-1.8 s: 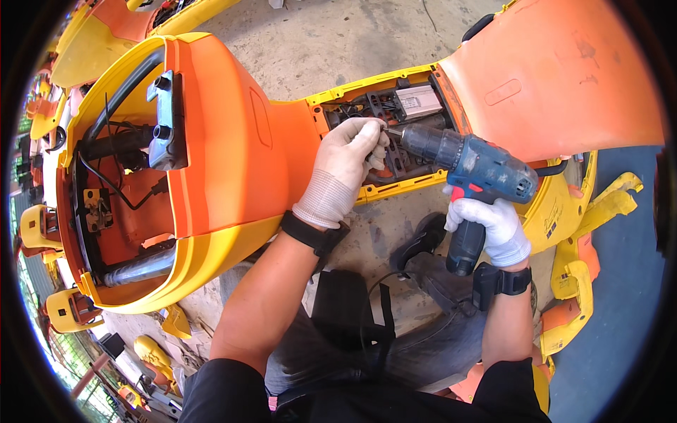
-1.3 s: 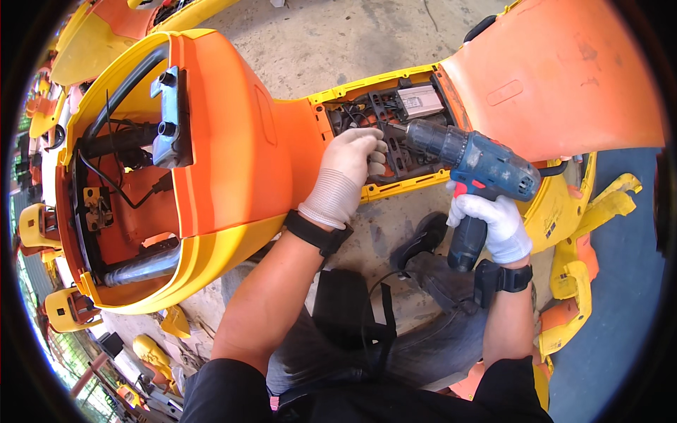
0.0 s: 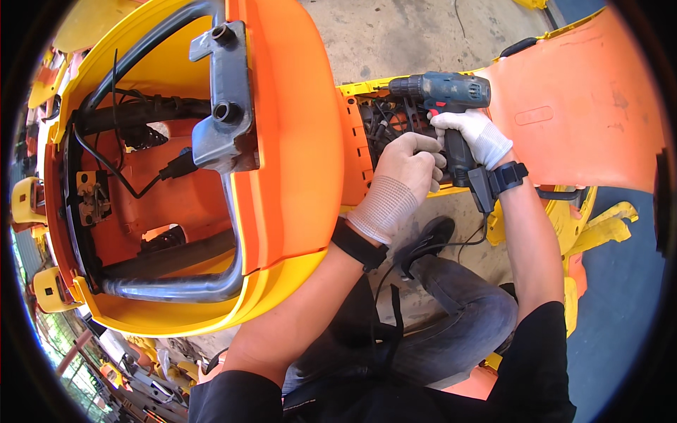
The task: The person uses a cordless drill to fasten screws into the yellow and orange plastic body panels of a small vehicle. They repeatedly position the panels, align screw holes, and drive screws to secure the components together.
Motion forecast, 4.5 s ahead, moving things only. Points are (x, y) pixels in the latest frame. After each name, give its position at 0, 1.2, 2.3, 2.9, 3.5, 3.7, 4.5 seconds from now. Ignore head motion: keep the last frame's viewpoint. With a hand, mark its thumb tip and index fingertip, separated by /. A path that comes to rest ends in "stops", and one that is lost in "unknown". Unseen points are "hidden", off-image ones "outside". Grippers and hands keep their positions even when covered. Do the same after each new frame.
blue cordless drill: (446, 100) (410, 58) (517, 69) (520, 199) (527, 203) (527, 201) (520, 209)
small metal screw: hidden hidden hidden (435, 139) (443, 141) (444, 143) (443, 158)
left hand: (427, 157)/(439, 150) (428, 157)/(440, 151) (431, 144)/(441, 146) (431, 139)/(431, 134) (433, 137)/(438, 140) (434, 135)/(439, 143) (437, 145)/(437, 161)
right hand: (434, 116)/(436, 122) (425, 91)/(425, 80) (499, 108)/(486, 88) (500, 228)/(496, 208) (505, 231)/(501, 213) (504, 231)/(500, 209) (498, 238)/(503, 210)

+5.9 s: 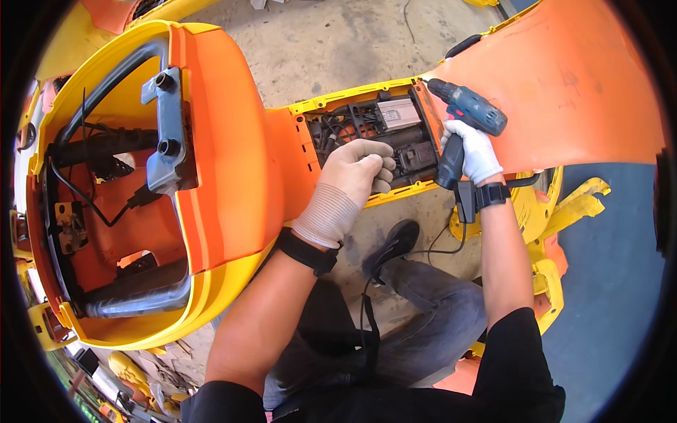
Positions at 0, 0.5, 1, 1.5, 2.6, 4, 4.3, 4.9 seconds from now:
blue cordless drill: (463, 111) (454, 106) (464, 134) (478, 179) (483, 186) (468, 179) (466, 173) (382, 108)
small metal screw: hidden hidden hidden hidden (384, 138) (380, 142) (374, 135) (304, 111)
left hand: (378, 157)/(390, 153) (379, 160)/(391, 153) (372, 145)/(387, 143) (377, 136)/(389, 153) (371, 134)/(379, 130) (363, 128)/(377, 139) (342, 122)/(370, 137) (379, 164)/(390, 176)
right hand: (449, 121)/(449, 126) (438, 112)/(438, 116) (450, 154)/(443, 146) (457, 210)/(451, 193) (461, 219)/(459, 199) (451, 214)/(445, 196) (452, 206)/(443, 189) (375, 132)/(376, 133)

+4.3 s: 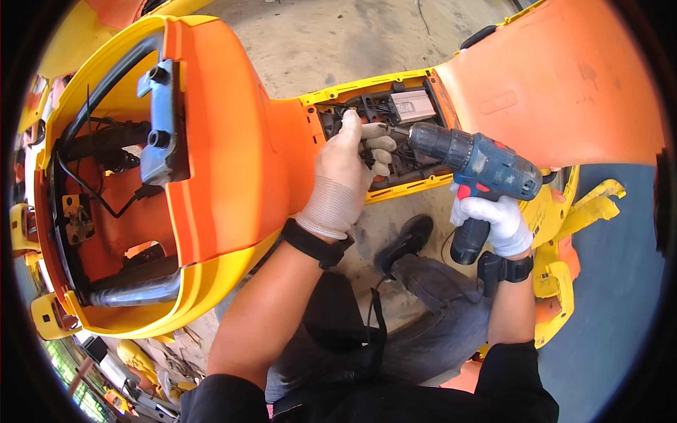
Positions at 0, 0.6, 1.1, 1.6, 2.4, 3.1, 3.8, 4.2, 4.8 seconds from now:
blue cordless drill: (482, 169) (397, 99) (382, 94) (368, 79) (314, 87) (303, 91) (509, 136) (497, 203) (487, 204)
small metal screw: (387, 127) (316, 102) (310, 101) hidden hidden hidden hidden hidden hidden
left hand: (354, 113)/(383, 129) (393, 157)/(403, 170) (396, 160)/(405, 171) (395, 162)/(403, 171) (397, 168)/(410, 171) (402, 163)/(412, 172) (400, 144)/(411, 142) (386, 127)/(395, 131) (386, 125)/(395, 138)
right hand: (466, 203)/(458, 185) (390, 124)/(390, 125) (377, 115)/(379, 122) (369, 108)/(375, 114) (352, 92)/(357, 90) (349, 82)/(349, 76) (494, 160)/(481, 153) (471, 233)/(467, 212) (461, 236)/(463, 210)

